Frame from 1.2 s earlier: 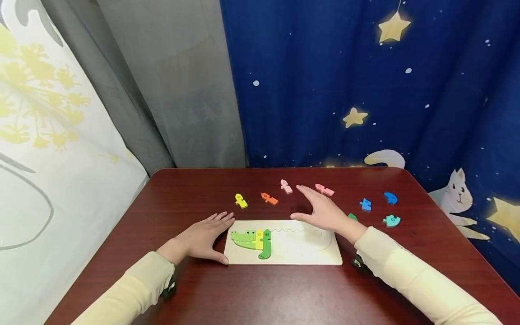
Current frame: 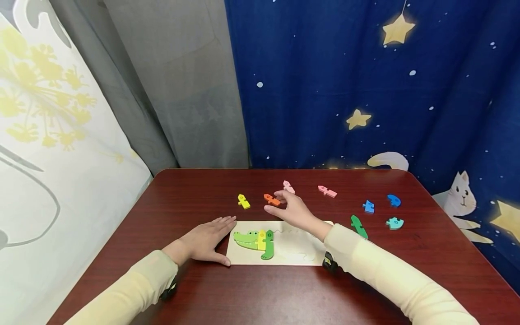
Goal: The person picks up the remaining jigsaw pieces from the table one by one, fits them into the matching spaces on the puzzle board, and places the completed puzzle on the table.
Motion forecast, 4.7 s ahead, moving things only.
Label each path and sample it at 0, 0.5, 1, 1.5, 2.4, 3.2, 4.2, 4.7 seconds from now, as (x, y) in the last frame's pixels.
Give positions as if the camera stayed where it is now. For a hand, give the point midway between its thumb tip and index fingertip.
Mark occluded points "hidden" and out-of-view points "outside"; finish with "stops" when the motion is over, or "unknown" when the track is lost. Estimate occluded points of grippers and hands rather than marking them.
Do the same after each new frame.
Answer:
right hand: (265, 202) (253, 204) (246, 208) (242, 206) stops

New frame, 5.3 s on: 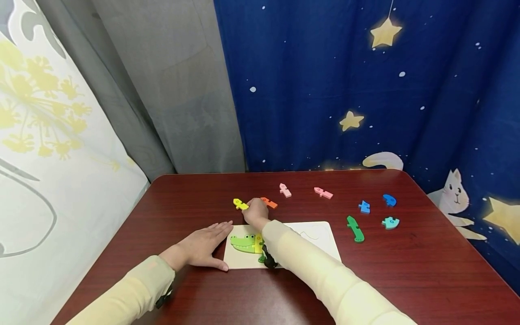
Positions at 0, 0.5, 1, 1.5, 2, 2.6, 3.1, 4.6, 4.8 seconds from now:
yellow jigsaw piece: (241, 204) (240, 203) (240, 201) (245, 198) (251, 199) (261, 202) (271, 207) (279, 235) (279, 237)
right hand: (239, 210) (239, 208) (239, 207) (244, 203) (251, 205) (262, 208) (272, 215) (279, 243) (280, 245)

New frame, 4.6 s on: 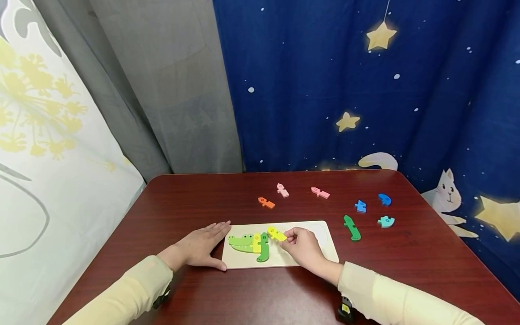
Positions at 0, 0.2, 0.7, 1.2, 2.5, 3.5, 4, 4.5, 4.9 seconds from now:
right hand: (278, 242) (279, 244) (278, 246) (275, 248) (273, 251) stops

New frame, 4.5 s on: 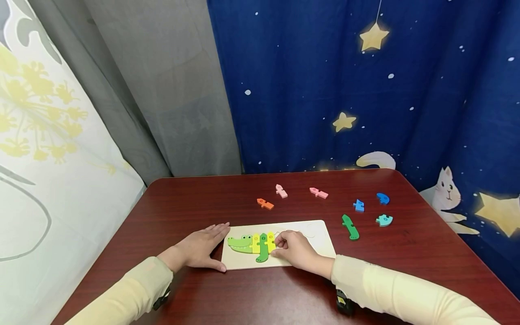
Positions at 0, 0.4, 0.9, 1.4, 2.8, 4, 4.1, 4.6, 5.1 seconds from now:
right hand: (269, 251) (269, 252) (269, 252) (271, 249) (274, 209) (266, 206) stops

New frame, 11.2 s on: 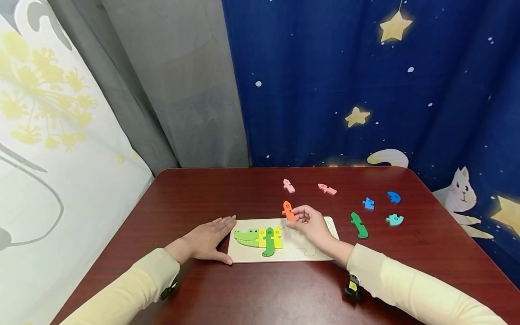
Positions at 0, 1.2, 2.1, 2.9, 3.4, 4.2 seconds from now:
orange jigsaw piece: (288, 212) (290, 221) (289, 228) (286, 234) stops
right hand: (286, 220) (285, 229) (283, 237) (281, 243) stops

